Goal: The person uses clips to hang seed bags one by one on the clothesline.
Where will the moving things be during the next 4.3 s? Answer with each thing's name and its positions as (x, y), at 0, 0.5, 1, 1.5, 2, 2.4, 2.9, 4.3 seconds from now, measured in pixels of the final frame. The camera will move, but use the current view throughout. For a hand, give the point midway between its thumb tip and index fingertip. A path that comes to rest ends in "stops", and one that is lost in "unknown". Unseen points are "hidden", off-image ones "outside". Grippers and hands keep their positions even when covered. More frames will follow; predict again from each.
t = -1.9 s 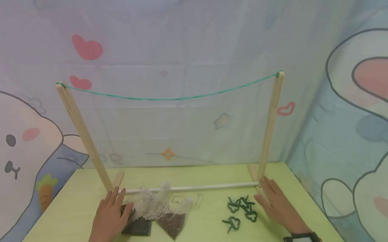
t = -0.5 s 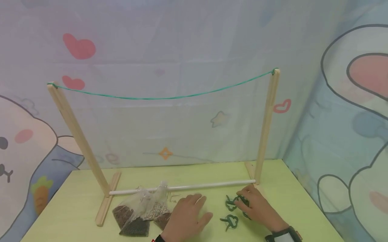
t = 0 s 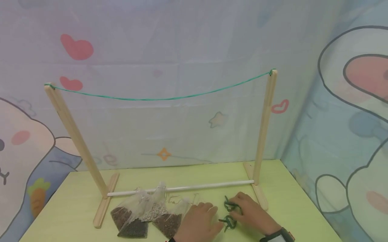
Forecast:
green plastic clip: (229, 222) (229, 222) (228, 221) (228, 216) (220, 205) (217, 205) (214, 206) (219, 206)
left hand: (224, 209) (224, 211) (222, 210) (218, 203) (218, 200) (223, 200) (221, 202) (189, 195)
right hand: (231, 202) (229, 209) (230, 214) (230, 211) (220, 199) (219, 199) (220, 196) (226, 196)

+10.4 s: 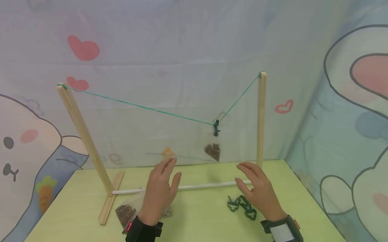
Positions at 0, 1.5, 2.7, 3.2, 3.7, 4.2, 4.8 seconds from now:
green plastic clip: (233, 204) (233, 202) (226, 201) (212, 199) (209, 199) (205, 193) (207, 199)
left hand: (185, 163) (217, 201) (212, 195) (213, 191) (215, 193) (212, 187) (214, 193)
right hand: (239, 168) (234, 197) (228, 197) (215, 194) (211, 196) (218, 188) (217, 192)

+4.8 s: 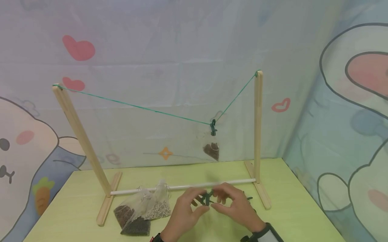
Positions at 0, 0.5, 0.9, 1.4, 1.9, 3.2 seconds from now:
green plastic clip: (206, 198) (211, 199) (212, 201) (213, 201) (212, 191) (202, 125)
mesh bag of white seeds: (158, 205) (162, 206) (165, 207) (165, 206) (169, 205) (183, 153)
left hand: (212, 193) (181, 178) (171, 180) (171, 181) (175, 182) (190, 135)
right hand: (215, 191) (218, 191) (219, 191) (220, 191) (221, 184) (212, 125)

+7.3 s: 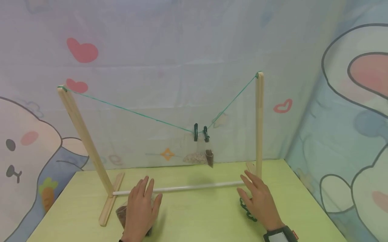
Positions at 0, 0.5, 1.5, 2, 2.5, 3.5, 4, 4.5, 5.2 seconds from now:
green plastic clip: (243, 203) (243, 203) (245, 202) (245, 203) (241, 196) (208, 197) (211, 197) (213, 202) (215, 206)
mesh bag of black seeds: (149, 231) (149, 231) (149, 231) (149, 231) (149, 231) (149, 231) (149, 231) (149, 231) (145, 224)
left hand: (166, 182) (175, 186) (221, 202) (223, 202) (217, 197) (213, 196) (212, 199) (214, 201) (157, 187)
right hand: (241, 178) (243, 181) (245, 196) (247, 200) (242, 193) (216, 194) (219, 190) (221, 191) (221, 193)

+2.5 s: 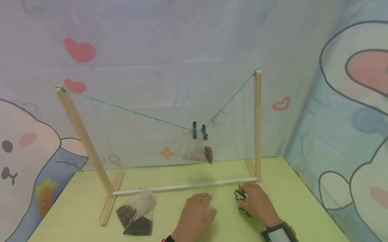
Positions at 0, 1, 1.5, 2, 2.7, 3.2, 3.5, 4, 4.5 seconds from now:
green plastic clip: (241, 194) (208, 195) (210, 196) (213, 200) (214, 204) (215, 203) (215, 201) (215, 198) (210, 180)
mesh bag of black seeds: (139, 222) (139, 222) (139, 222) (139, 222) (145, 223) (145, 222) (145, 222) (149, 219) (161, 204)
left hand: (217, 196) (213, 194) (212, 197) (213, 199) (157, 186) (156, 194) (156, 196) (160, 195) (171, 182)
right hand: (241, 191) (215, 192) (219, 188) (220, 189) (221, 191) (222, 192) (223, 192) (224, 190) (220, 174)

